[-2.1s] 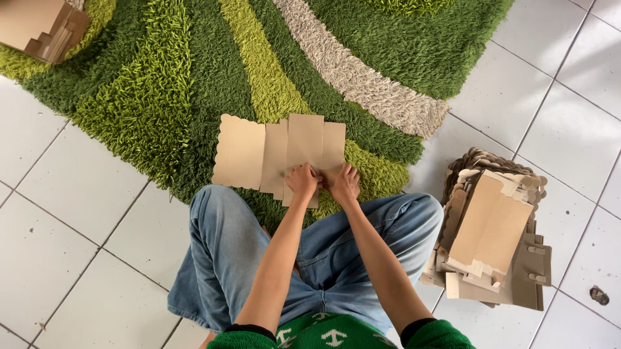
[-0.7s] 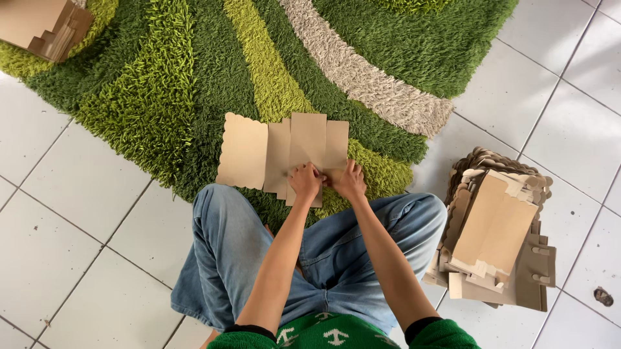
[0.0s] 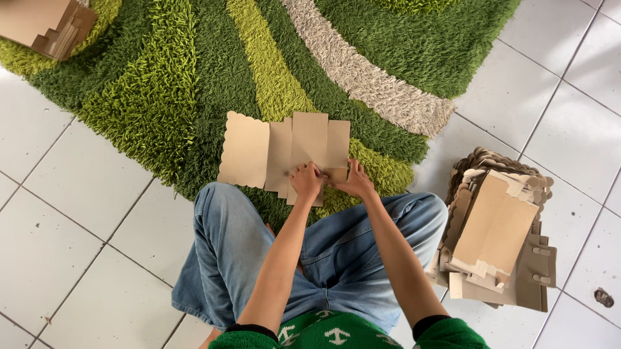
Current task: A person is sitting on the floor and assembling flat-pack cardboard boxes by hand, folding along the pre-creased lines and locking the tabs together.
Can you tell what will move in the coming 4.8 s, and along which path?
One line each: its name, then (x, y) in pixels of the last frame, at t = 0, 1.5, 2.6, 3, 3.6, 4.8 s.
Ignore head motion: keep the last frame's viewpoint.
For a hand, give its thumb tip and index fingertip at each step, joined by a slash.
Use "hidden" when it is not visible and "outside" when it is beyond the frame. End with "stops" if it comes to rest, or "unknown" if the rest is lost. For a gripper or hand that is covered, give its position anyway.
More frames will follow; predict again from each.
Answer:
left hand: (326, 175)/(316, 175) (312, 203)/(317, 183) (307, 201)/(312, 187) (300, 187)/(302, 185) (301, 176)/(288, 172) (296, 175)/(288, 172)
right hand: (329, 183)/(349, 160) (339, 185)/(339, 165) (334, 198)/(320, 187) (336, 192)/(330, 185) (327, 179)/(331, 180) (310, 183)/(316, 171)

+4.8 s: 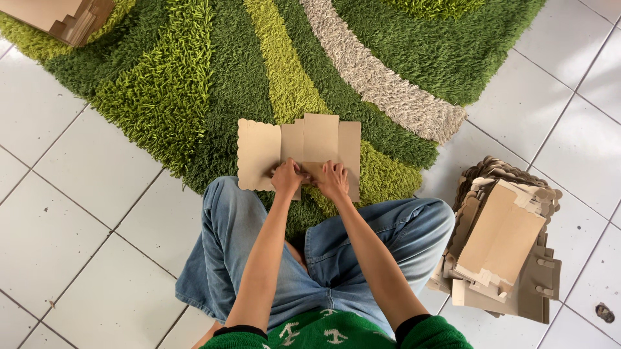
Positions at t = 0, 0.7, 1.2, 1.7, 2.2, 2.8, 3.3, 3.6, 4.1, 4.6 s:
flat brown cardboard box blank with scalloped edge: (300, 156) (299, 155) (300, 157) (299, 156) (299, 155) (295, 156) (299, 157) (299, 156) (316, 146) (319, 150)
left hand: (305, 174)/(297, 171) (309, 175)/(297, 171) (297, 173)/(294, 170) (301, 173)/(295, 171) (307, 174)/(296, 170) (298, 173)/(293, 169) (308, 174)/(296, 171) (306, 178)/(297, 174) (315, 187)/(315, 167) (309, 183)/(313, 172)
right hand: (318, 183)/(326, 171) (335, 182)/(349, 171) (308, 178)/(321, 154) (314, 184)/(330, 154) (327, 182)/(352, 155) (307, 180)/(325, 147) (339, 183)/(355, 152) (317, 177)/(317, 155) (345, 174)/(343, 173) (340, 191)/(343, 190)

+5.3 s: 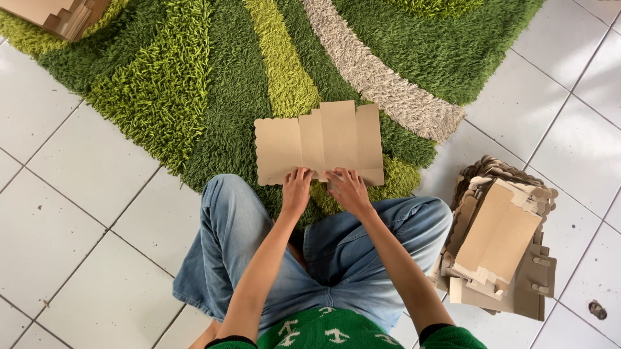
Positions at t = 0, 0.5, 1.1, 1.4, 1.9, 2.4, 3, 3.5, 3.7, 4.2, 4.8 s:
left hand: (304, 184)/(313, 173) (309, 176)/(309, 175) (303, 169)/(296, 167) (303, 169)/(296, 167) (306, 169)/(296, 167) (304, 169)/(294, 167) (307, 170)/(295, 167) (304, 168)/(294, 167) (306, 169)/(295, 167) (309, 170)/(296, 167) (315, 181)/(314, 176)
right hand: (331, 190)/(326, 175) (322, 177)/(329, 178) (305, 174)/(326, 164) (304, 173)/(326, 164) (312, 178)/(326, 163) (308, 178)/(327, 161) (311, 178)/(325, 163) (302, 176)/(324, 161) (307, 177)/(325, 162) (322, 176)/(328, 161) (314, 180)/(312, 169)

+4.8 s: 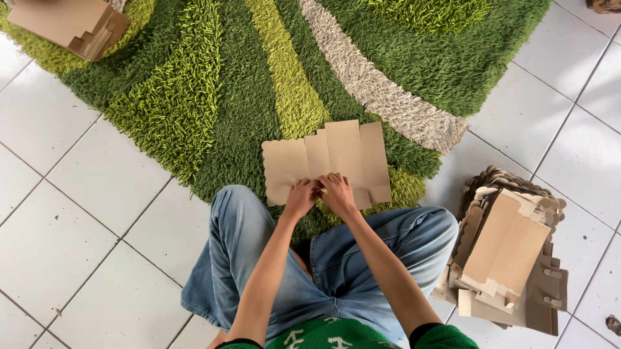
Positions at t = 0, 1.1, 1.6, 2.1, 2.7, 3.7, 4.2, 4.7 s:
flat brown cardboard box blank with scalloped edge: (327, 166) (342, 161) stops
left hand: (320, 193)/(320, 188) (315, 200)/(321, 194) (309, 194)/(308, 194) (303, 187)/(293, 184) (294, 185)/(291, 184) (300, 184)/(291, 184) (304, 194)/(292, 183) (303, 194)/(291, 183)
right hand: (320, 191)/(317, 181) (336, 196)/(333, 188) (325, 190)/(327, 190) (320, 188)/(329, 184) (297, 193)/(320, 169) (323, 188)/(331, 167) (326, 188)/(335, 170) (310, 193)/(323, 162)

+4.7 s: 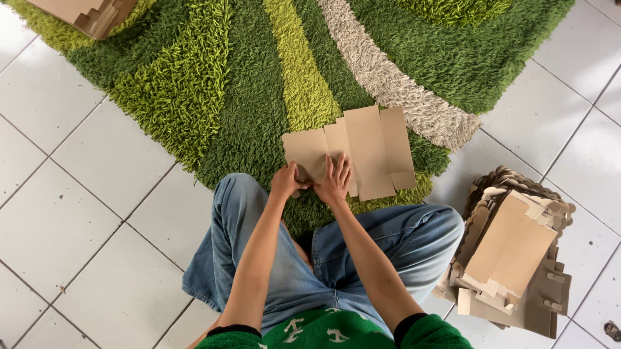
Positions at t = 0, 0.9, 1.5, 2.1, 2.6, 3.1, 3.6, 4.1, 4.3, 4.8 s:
left hand: (308, 186)/(296, 175) (290, 171)/(286, 169) (294, 188)/(288, 173) (291, 188)/(291, 175) (289, 184)/(283, 172) (283, 184)/(280, 173) (289, 185)/(281, 174) (288, 185)/(282, 174) (286, 184)/(281, 173) (295, 172)/(287, 173)
right hand: (314, 186)/(329, 155) (329, 180)/(321, 167) (312, 195)/(317, 190) (302, 194)/(299, 187) (297, 190)/(304, 183) (298, 188)/(302, 183) (294, 190)/(301, 185) (297, 190)/(300, 185) (299, 190)/(300, 186) (296, 194)/(298, 191)

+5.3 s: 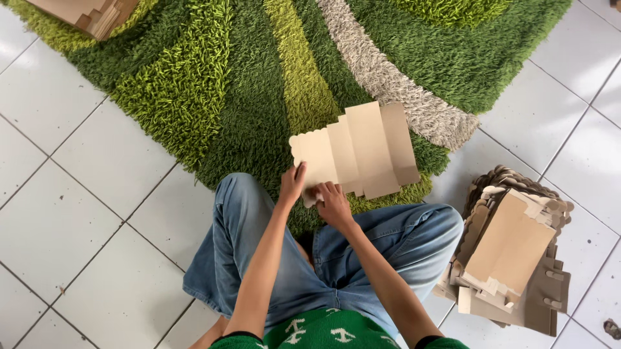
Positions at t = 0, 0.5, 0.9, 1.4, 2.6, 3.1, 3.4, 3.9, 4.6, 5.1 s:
flat brown cardboard box blank with scalloped edge: (353, 154) (324, 126) (321, 131) stops
left hand: (306, 162)/(301, 180) (323, 182)/(323, 178) (326, 195)/(326, 192) (318, 195)/(321, 196) (317, 185)/(305, 179) (316, 184)/(305, 179) (316, 184)/(304, 179) (316, 184)/(305, 179) (310, 183)/(304, 179) (315, 182)/(304, 179)
right hand: (320, 201)/(316, 192) (335, 191)/(333, 180) (349, 192)/(347, 188) (348, 191)/(345, 189) (313, 188)/(340, 153) (331, 185)/(353, 149) (336, 184)/(361, 150) (351, 182)/(371, 153) (331, 187)/(335, 158) (316, 190)/(345, 158)

